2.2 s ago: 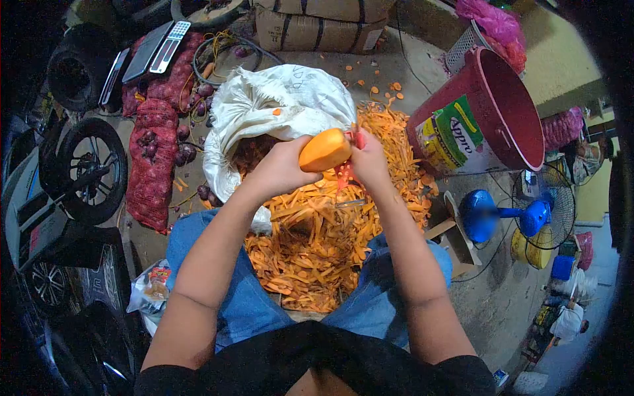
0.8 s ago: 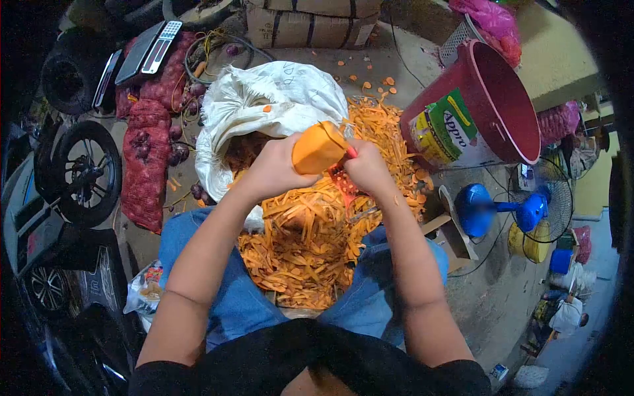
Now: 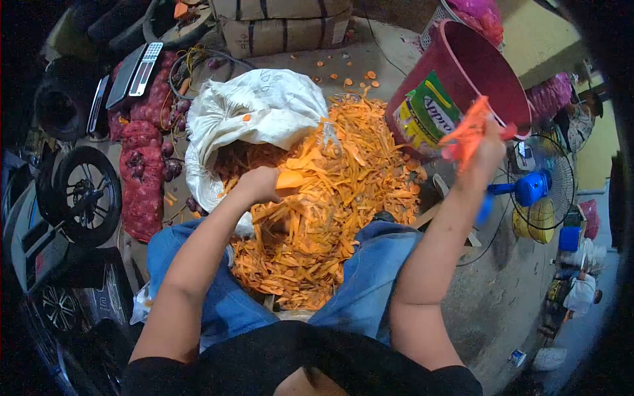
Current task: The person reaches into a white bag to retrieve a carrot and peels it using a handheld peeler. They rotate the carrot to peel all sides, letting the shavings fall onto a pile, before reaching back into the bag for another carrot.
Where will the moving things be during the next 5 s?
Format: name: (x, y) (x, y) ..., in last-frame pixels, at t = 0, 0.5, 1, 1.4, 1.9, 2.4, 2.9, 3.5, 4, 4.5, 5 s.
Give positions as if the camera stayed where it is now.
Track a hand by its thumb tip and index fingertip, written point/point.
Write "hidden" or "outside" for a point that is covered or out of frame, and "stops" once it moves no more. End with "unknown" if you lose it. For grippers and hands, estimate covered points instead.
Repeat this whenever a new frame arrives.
thick carrot: (288, 179) (524, 57) hidden hidden hidden hidden hidden hidden hidden hidden hidden
carrot: hidden hidden hidden hidden hidden hidden hidden hidden hidden (250, 147) (277, 167)
orange plastic peeler: (469, 131) (498, 143) (459, 124) (412, 107) (401, 108) (394, 108) (397, 103) (384, 112) (378, 106) (366, 112) (333, 132)
red-handled knife: (503, 133) (514, 151) (480, 122) (434, 94) (423, 89) (415, 88) (408, 90) (398, 88) (393, 82) (391, 91) (373, 105)
white woven sack: (250, 116) (250, 116) (250, 116) (249, 116) (253, 95) (252, 99) (248, 103) (258, 110) (261, 108) (244, 104) (244, 104)
right hand: (491, 114)/(482, 108) (510, 128)/(501, 126) (467, 106)/(457, 106) (417, 84)/(410, 83) (406, 84)/(399, 84) (398, 83)/(391, 82) (396, 83)/(386, 82) (383, 88)/(377, 88) (380, 83)/(377, 85) (374, 89)/(372, 95) (351, 101)/(341, 116)

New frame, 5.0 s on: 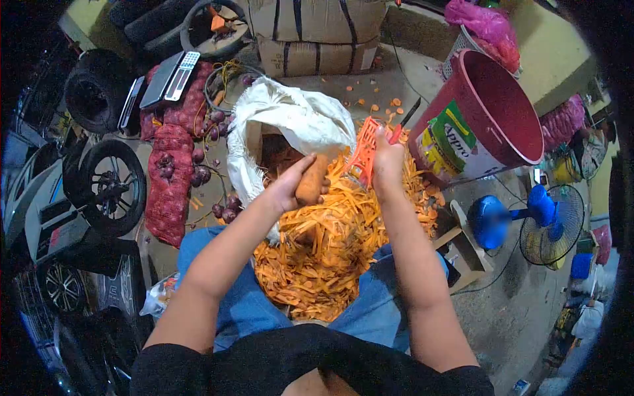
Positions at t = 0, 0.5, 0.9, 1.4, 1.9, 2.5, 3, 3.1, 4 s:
carrot: (312, 179) (328, 185) (343, 197) (341, 207) (335, 190) (338, 197) (334, 187) (342, 195) (333, 187)
orange plastic peeler: (365, 151) (336, 168) (386, 139) (380, 137) (342, 161) (358, 147) (341, 159) (378, 137) (335, 161)
red-handled knife: (399, 130) (371, 136) (416, 128) (407, 125) (373, 139) (389, 129) (374, 134) (410, 125) (365, 141)
left hand: (312, 156)/(328, 169) (317, 164)/(339, 167) (341, 170)/(358, 182) (344, 178)/(357, 193) (331, 159)/(349, 170) (337, 164)/(352, 177) (334, 158)/(353, 169) (342, 168)/(355, 185) (333, 155)/(351, 162)
right hand: (381, 125)/(372, 138) (349, 138)/(345, 149) (405, 123)/(398, 133) (398, 117)/(394, 125) (361, 131)/(360, 140) (378, 123)/(376, 130) (362, 128)/(361, 139) (394, 116)/(389, 124) (358, 130)/(357, 137)

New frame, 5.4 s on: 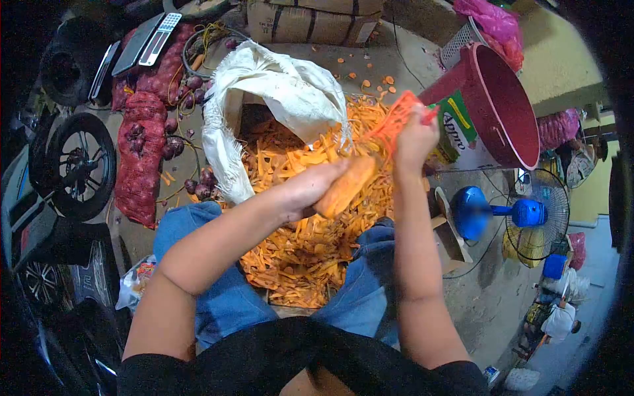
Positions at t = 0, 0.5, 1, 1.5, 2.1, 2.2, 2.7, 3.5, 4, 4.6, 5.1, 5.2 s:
carrot: (346, 186) (339, 180) (329, 173) (331, 179) (332, 178) (336, 182) (331, 179) (344, 188) (347, 189) (349, 194) (348, 190) (338, 175)
orange plastic peeler: (393, 122) (367, 131) (403, 118) (337, 146) (339, 144) (354, 135) (340, 146) (396, 120) (396, 121) (407, 119) stops
red-handled knife: (431, 115) (408, 118) (442, 112) (378, 125) (381, 123) (399, 118) (384, 126) (434, 115) (434, 115) (445, 118) (437, 116) (448, 115)
left hand: (346, 158)/(360, 173) (336, 150)/(355, 166) (331, 146)/(347, 159) (331, 140)/(351, 150) (335, 145)/(352, 155) (342, 157)/(356, 169) (333, 138)/(355, 150) (344, 153)/(360, 170) (347, 158)/(363, 176) (352, 162)/(367, 180) (351, 161)/(363, 182) (339, 147)/(357, 165)
right hand: (420, 105)/(413, 112) (394, 105)/(389, 115) (423, 102)/(413, 107) (360, 115)/(355, 124) (365, 113)/(357, 121) (388, 104)/(380, 111) (366, 117)/(358, 124) (417, 105)/(410, 110) (418, 102)/(410, 111) (429, 107)/(421, 113) stops

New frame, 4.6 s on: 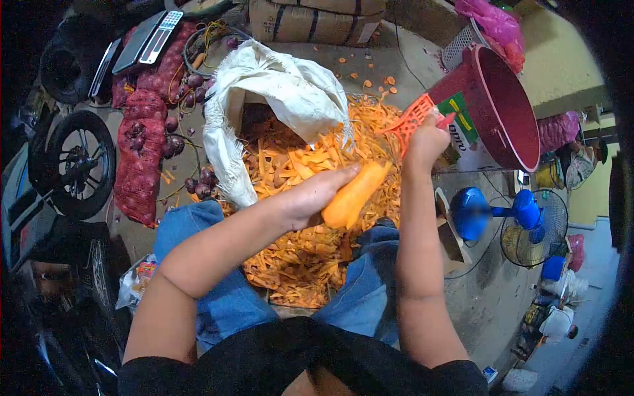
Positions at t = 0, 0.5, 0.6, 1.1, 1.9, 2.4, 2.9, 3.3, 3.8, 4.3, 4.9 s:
carrot: (353, 195) (352, 190) (342, 176) (346, 181) (336, 170) (336, 166) (338, 170) (351, 189) (322, 141) (319, 128) (324, 164)
orange plastic peeler: (410, 121) (404, 120) (408, 118) (410, 120) (351, 145) (380, 129) (403, 121) (404, 122) (358, 165) (343, 177) (352, 184)
red-handled knife: (448, 120) (440, 118) (451, 117) (448, 120) (400, 126) (432, 117) (451, 117) (448, 116) (368, 130) (341, 136) (340, 138)
left hand: (357, 163)/(371, 181) (355, 162)/(367, 183) (343, 147)/(360, 165) (348, 153)/(361, 172) (334, 136)/(359, 149) (337, 141)/(355, 155) (339, 147)/(356, 160) (352, 161)/(366, 180) (322, 154)/(321, 129) (335, 152)/(326, 132) (343, 189)/(344, 155)
right hand: (433, 109)/(425, 115) (430, 105)/(420, 114) (433, 107)/(422, 114) (432, 107)/(422, 117) (386, 115)/(376, 123) (412, 109)/(401, 116) (429, 105)/(418, 115) (429, 105)/(419, 109) (365, 139)/(364, 135) (347, 153)/(351, 147) (334, 150)/(338, 153)

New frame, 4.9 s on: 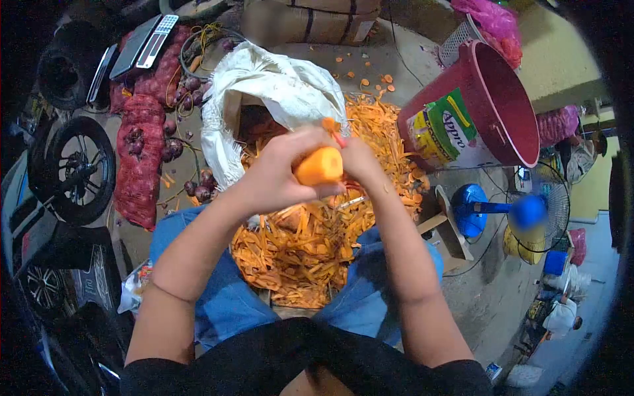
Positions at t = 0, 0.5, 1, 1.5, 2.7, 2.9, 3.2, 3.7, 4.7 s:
carrot: (319, 165) (311, 133) (302, 115) (310, 121) (443, 114) (532, 92) hidden hidden hidden
orange plastic peeler: (350, 184) (333, 166) (328, 166) (334, 169) (510, 156) (507, 155) (503, 153) (415, 126) (383, 116)
red-handled knife: (337, 138) (350, 106) (337, 123) (344, 129) (528, 166) (527, 164) (525, 161) (452, 105) (410, 88)
left hand: (339, 191)/(339, 156) (309, 150)/(301, 121) (314, 128)/(302, 116) (320, 142)/(311, 114) (446, 114)/(442, 102) (533, 63)/(527, 36) (326, 103)/(326, 97) (269, 144)/(268, 143) (332, 92)/(330, 79)
right hand: (331, 151)/(335, 153) (328, 122)/(319, 121) (331, 131)/(336, 135) (338, 138)/(339, 135) (526, 145)/(517, 139) (524, 143)/(513, 142) (520, 139)/(509, 139) (430, 102)/(427, 107) (393, 90)/(391, 96)

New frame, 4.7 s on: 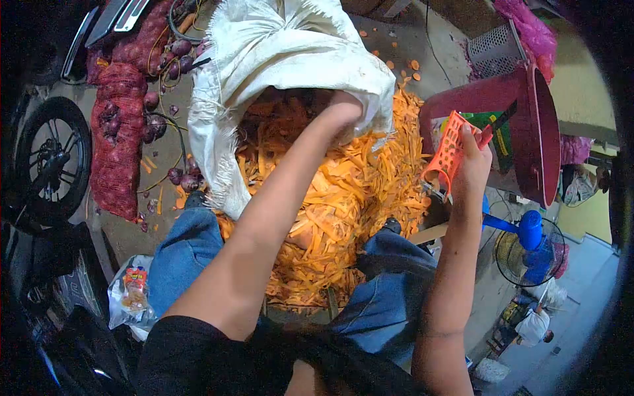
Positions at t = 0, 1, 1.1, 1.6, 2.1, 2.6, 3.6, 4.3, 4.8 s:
tapered carrot: hidden hidden hidden (290, 111) (340, 184) (374, 242) (388, 263) (378, 220) (381, 226)
orange plastic peeler: (448, 151) (443, 149) (443, 148) (450, 154) (448, 186) (398, 207) (473, 172) (470, 193) (468, 175)
red-handled knife: (490, 130) (478, 132) (476, 131) (487, 140) (494, 173) (461, 182) (508, 177) (517, 192) (514, 180)
left hand: (374, 87)/(372, 69) (312, 85)/(306, 79) (313, 87)/(306, 82) (289, 97)/(287, 91) (346, 157)/(372, 156) (382, 205)/(406, 212) (401, 232)/(408, 242) (384, 193)/(400, 207) (391, 199)/(407, 214)
right hand: (469, 123)/(463, 129) (461, 126)/(455, 128) (460, 124)/(454, 125) (472, 132)/(464, 130) (479, 166)/(464, 163) (445, 175)/(421, 184) (503, 165)/(490, 165) (510, 176)/(490, 174) (501, 165)/(483, 166)

